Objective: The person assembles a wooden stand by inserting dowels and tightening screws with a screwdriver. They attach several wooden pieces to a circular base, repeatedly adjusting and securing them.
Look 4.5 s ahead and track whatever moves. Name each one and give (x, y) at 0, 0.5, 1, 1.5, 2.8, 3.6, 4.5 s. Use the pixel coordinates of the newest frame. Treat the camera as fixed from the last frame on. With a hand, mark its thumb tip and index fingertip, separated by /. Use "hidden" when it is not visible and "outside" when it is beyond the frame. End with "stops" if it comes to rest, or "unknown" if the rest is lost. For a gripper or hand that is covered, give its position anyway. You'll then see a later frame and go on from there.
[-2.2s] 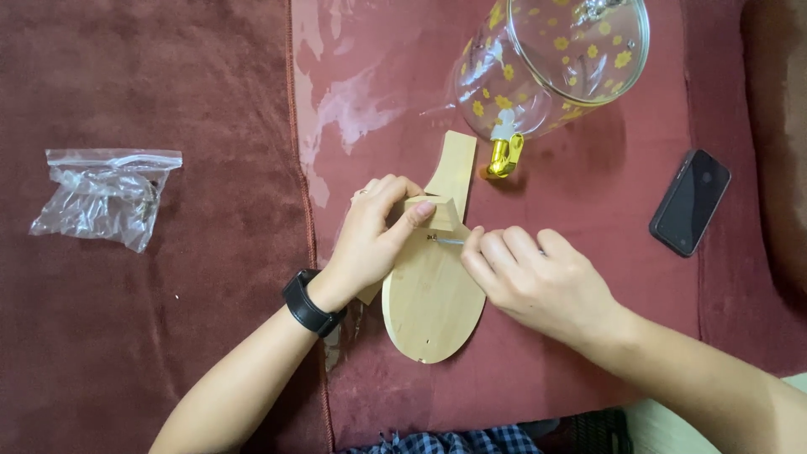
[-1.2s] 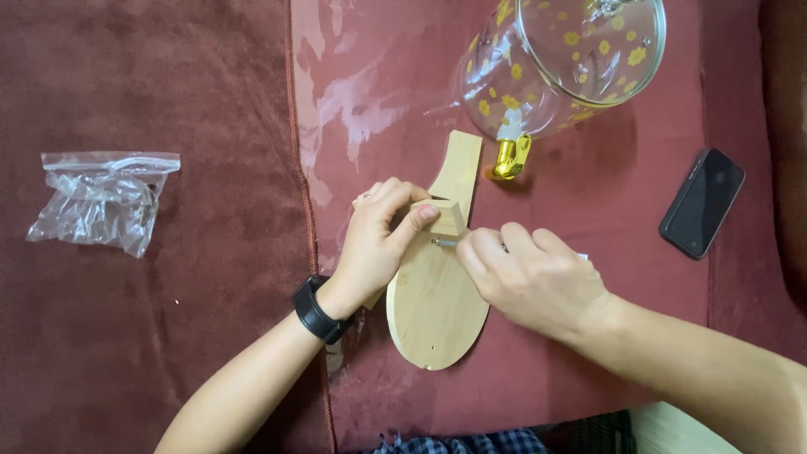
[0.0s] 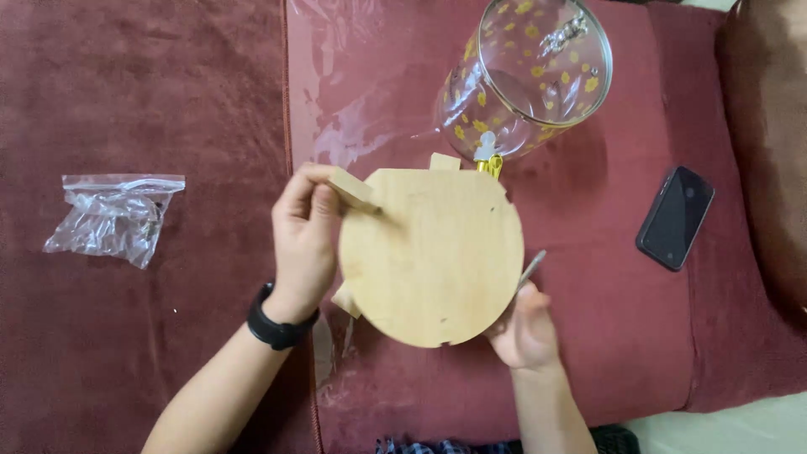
round wooden base with attached leg: (431, 256) (461, 266) (472, 267) (451, 252) (310, 160) (324, 160) (334, 170)
thin metal screwdriver: (521, 282) (547, 299) (543, 327) (500, 318) (377, 201) (383, 203) (406, 203)
left hand: (331, 178)/(349, 187) (369, 206)/(385, 204) (407, 240)/(402, 163) (404, 246)/(383, 159) (272, 194)/(271, 103) (282, 201)/(298, 111) (306, 215)/(351, 136)
right hand: (537, 291)/(499, 263) (507, 281)/(515, 243) (509, 297)/(527, 267) (458, 301)/(490, 266) (383, 201)/(379, 196) (378, 204)/(382, 188) (404, 201)/(423, 228)

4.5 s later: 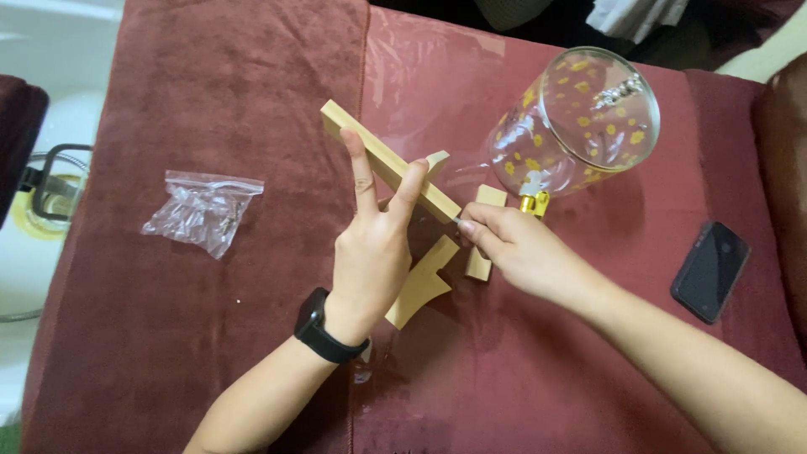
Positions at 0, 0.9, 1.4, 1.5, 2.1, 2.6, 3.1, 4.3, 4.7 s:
round wooden base with attached leg: (406, 189) (414, 184) (421, 190) (418, 191) (436, 197) (417, 177) (428, 191) (504, 324) (498, 328)
thin metal screwdriver: (464, 224) hidden hidden hidden (485, 250) (484, 238) (484, 225) (719, 287) (706, 297)
left hand: (373, 226)/(426, 161) (372, 220)/(421, 156) (383, 225)/(439, 170) (387, 222)/(440, 169) (396, 231)/(452, 179) (375, 211)/(412, 143) (389, 219)/(442, 162) (471, 258)/(474, 217) (473, 246)/(476, 225)
right hand: (462, 223)/(477, 249) (454, 225)/(448, 211) (470, 231)/(472, 231) (472, 234)/(472, 232) (457, 247)/(466, 237) (460, 198)/(457, 205) (466, 223)/(473, 237) (753, 286)/(670, 272) (742, 297)/(657, 285)

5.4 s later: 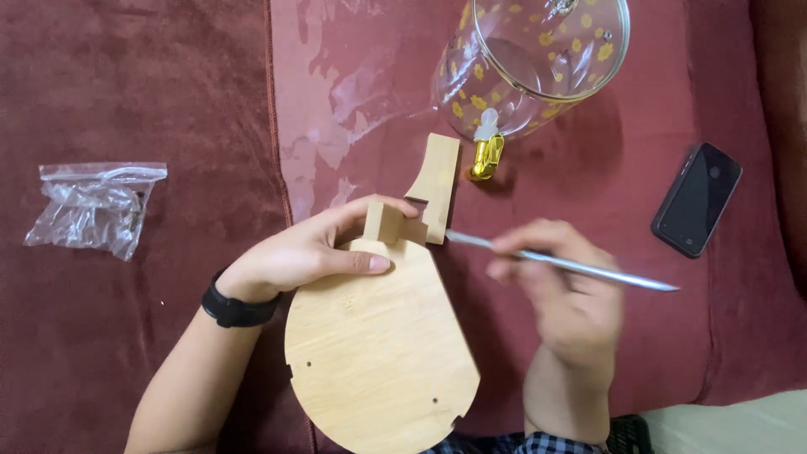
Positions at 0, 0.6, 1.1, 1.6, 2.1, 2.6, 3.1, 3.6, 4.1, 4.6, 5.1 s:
round wooden base with attached leg: (381, 343) (401, 343) (395, 381) (388, 397) (383, 393) (384, 396) (386, 399) (389, 398) (385, 400) (389, 404) (391, 404)
thin metal screwdriver: (561, 262) (491, 240) (519, 308) (510, 373) (489, 391) (480, 393) (479, 395) (487, 398) (471, 393) (467, 388) (470, 378)
left hand: (388, 266)/(416, 216) (395, 251)/(421, 214) (416, 305)/(442, 266) (421, 328)/(445, 293) (423, 321)/(447, 300) (418, 321)/(448, 301) (423, 324)/(448, 305) (426, 326)/(451, 306) (425, 332)/(454, 309) (423, 336)/(451, 304) (450, 375)/(450, 335)
right hand: (534, 259)/(500, 246) (460, 241)/(451, 243) (482, 304)/(473, 302) (487, 370)/(479, 359) (473, 397)/(475, 370) (481, 424)/(489, 412) (470, 400)/(471, 397) (469, 404)/(473, 391) (485, 416)/(479, 406) (466, 398)/(510, 414) (451, 378)/(459, 374)

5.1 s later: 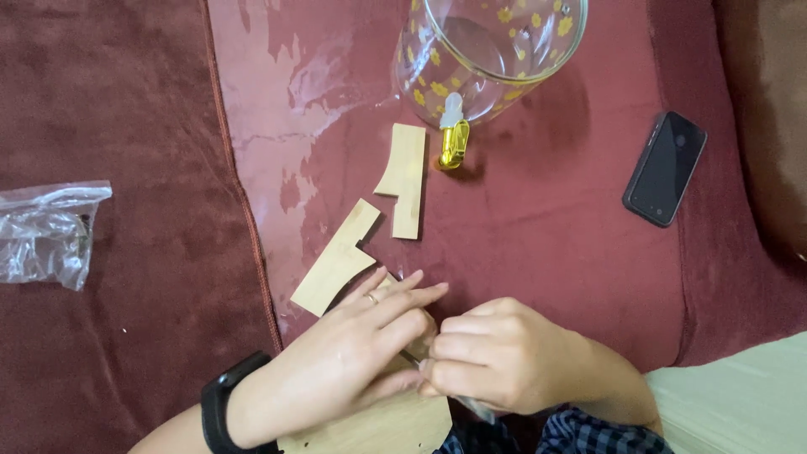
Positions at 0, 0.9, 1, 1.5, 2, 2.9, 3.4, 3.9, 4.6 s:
round wooden base with attached leg: (372, 422) (370, 331) (332, 271) (211, 292) (247, 277) (267, 267) (272, 262) (268, 259) (260, 260)
thin metal screwdriver: (450, 388) (525, 379) (530, 338) (398, 276) (370, 242) (382, 245) (390, 242) (396, 239) (301, 221)
left hand: (430, 385)/(428, 343) (313, 353)/(328, 318) (271, 317)/(276, 279) (248, 261)/(220, 239) (263, 236)/(274, 204) (273, 238)/(290, 242) (297, 239)/(301, 254) (294, 238)/(295, 239) (218, 223)/(232, 211)
right hand: (430, 392)/(439, 383) (523, 406)/(506, 397) (513, 367)/(512, 337) (402, 287)/(389, 271) (385, 244)/(363, 232) (387, 225)/(358, 221) (376, 237)/(390, 251) (398, 243)/(409, 239) (269, 234)/(275, 231)

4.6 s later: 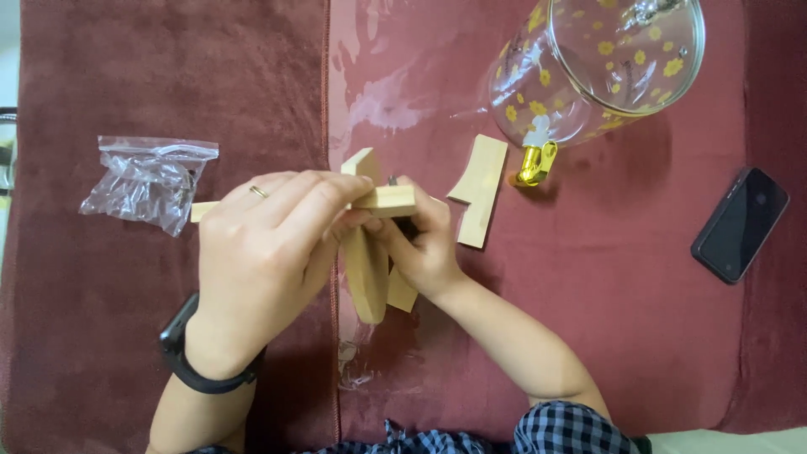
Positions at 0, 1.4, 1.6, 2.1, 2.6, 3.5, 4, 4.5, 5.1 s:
round wooden base with attached leg: (366, 237) (456, 198) (450, 190) (461, 244) (497, 378) (452, 362) (446, 354) (438, 355) (490, 320)
thin metal screwdriver: (398, 208) hidden hidden (558, 191) (679, 296) (495, 287) (484, 283) (512, 279) (526, 257)
left hand: (353, 195)/(362, 187) (340, 133)/(355, 116) (367, 144)/(367, 112) (411, 209)/(422, 171) (456, 277)/(452, 280) (432, 251)/(444, 250) (429, 250)/(435, 248) (429, 255)/(424, 258) (470, 251)/(466, 244)
right hand: (371, 215)/(371, 213) (524, 170)/(518, 137) (516, 171)/(513, 141) (558, 204)/(556, 159) (641, 298)/(611, 285) (470, 283)/(467, 283) (445, 285)/(450, 280) (540, 280)/(509, 310) (666, 246)/(598, 283)

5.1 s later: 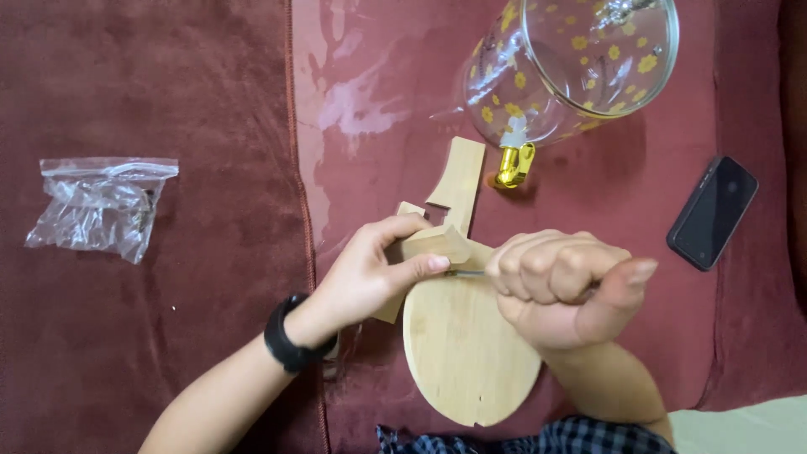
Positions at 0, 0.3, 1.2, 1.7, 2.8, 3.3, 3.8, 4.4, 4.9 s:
round wooden base with attached leg: (472, 333) (477, 297) (371, 141) (404, 158) (368, 175) (402, 204) (419, 213) (359, 206) (325, 174)
thin metal screwdriver: (504, 276) (513, 273) (453, 204) (430, 230) (497, 179) hidden hidden hidden (452, 176)
left hand: (448, 263)/(444, 254) (439, 267)/(426, 255) (379, 206)/(368, 204) (386, 213)/(413, 209) (351, 198)/(222, 56) (354, 180)/(307, 82) (376, 210)/(340, 104) (325, 207)/(256, 75) (290, 185)/(181, 65)
right hand: (646, 269)/(578, 297) (701, 263)/(596, 301) (559, 186)/(502, 216) (450, 251)/(436, 228) (470, 187)/(461, 169) (455, 191)/(456, 165) (477, 191)/(469, 166) (430, 201)/(429, 165) (460, 167)/(440, 138)

